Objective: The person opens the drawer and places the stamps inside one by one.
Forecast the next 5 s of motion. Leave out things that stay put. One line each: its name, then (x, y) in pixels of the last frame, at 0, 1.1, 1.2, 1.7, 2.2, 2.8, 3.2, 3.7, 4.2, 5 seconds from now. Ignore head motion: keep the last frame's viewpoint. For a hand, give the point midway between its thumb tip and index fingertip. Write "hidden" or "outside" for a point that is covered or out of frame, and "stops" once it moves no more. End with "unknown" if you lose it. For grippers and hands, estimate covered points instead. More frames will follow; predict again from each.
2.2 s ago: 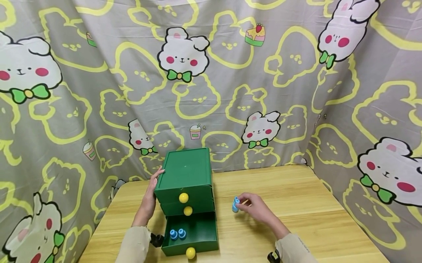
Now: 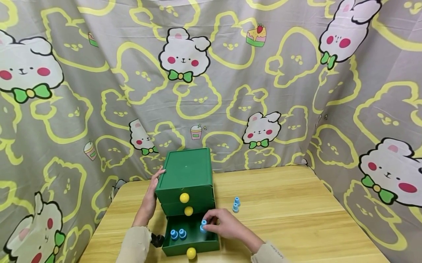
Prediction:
small blue stamp: (204, 226) (201, 232) (201, 232) (200, 235) (199, 235) (197, 234) (196, 231) (193, 230) stops
right hand: (202, 229) (200, 236) (200, 236) (199, 239) (198, 240) (197, 237) (196, 233) (195, 233) (194, 232) (217, 212)

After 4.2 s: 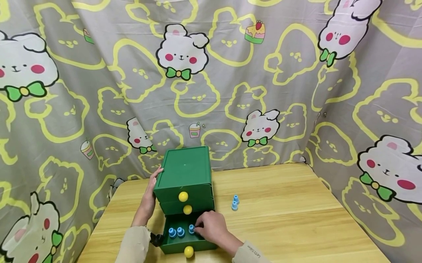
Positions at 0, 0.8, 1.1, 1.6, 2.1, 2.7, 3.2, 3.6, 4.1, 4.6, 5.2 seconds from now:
small blue stamp: (236, 199) (236, 199) (236, 199) (236, 199) (237, 199) (234, 196) (226, 204) (218, 212) (211, 217) (201, 223) (193, 225)
right hand: (193, 231) (216, 211) (232, 194) (235, 199) (237, 200) (234, 197) (225, 204) (218, 213) (209, 219) (200, 225) (192, 228)

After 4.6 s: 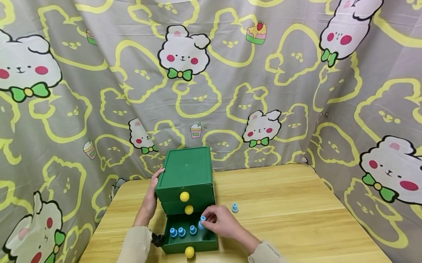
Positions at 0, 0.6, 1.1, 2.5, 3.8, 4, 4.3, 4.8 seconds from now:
small blue stamp: (202, 223) (194, 225) (194, 225) stops
right hand: (201, 225) (193, 228) (192, 229) (188, 232) (191, 231) stops

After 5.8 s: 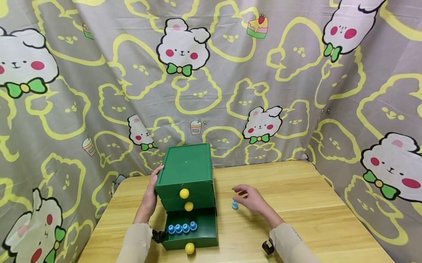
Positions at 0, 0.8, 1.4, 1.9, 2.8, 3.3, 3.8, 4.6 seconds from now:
small blue stamp: (235, 205) (235, 205) (233, 203) (227, 205) (215, 215) (210, 220) (210, 221) (208, 225)
right hand: (234, 195) (233, 206) (232, 205) (225, 207) (214, 218) (208, 223) (207, 224) (205, 229)

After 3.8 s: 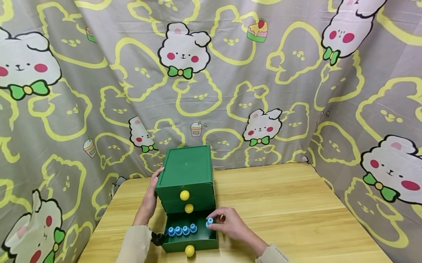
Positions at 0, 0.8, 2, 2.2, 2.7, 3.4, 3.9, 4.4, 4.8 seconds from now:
small blue stamp: (210, 223) (208, 228) stops
right hand: (207, 226) (205, 231) (204, 235) (205, 234) (205, 234) (202, 228) (196, 234) (191, 247) (188, 252)

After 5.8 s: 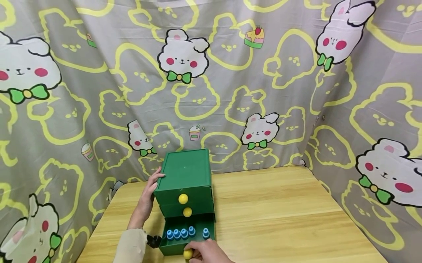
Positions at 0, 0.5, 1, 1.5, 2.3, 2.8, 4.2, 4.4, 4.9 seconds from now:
green drawer with yellow knob: (188, 237) (188, 236) (188, 235) (189, 232) (190, 229) (190, 226) (189, 223) (189, 222) hidden
right hand: (185, 261) (185, 257) (185, 255) (186, 250) (188, 242) (188, 238) (189, 232) (189, 231) unknown

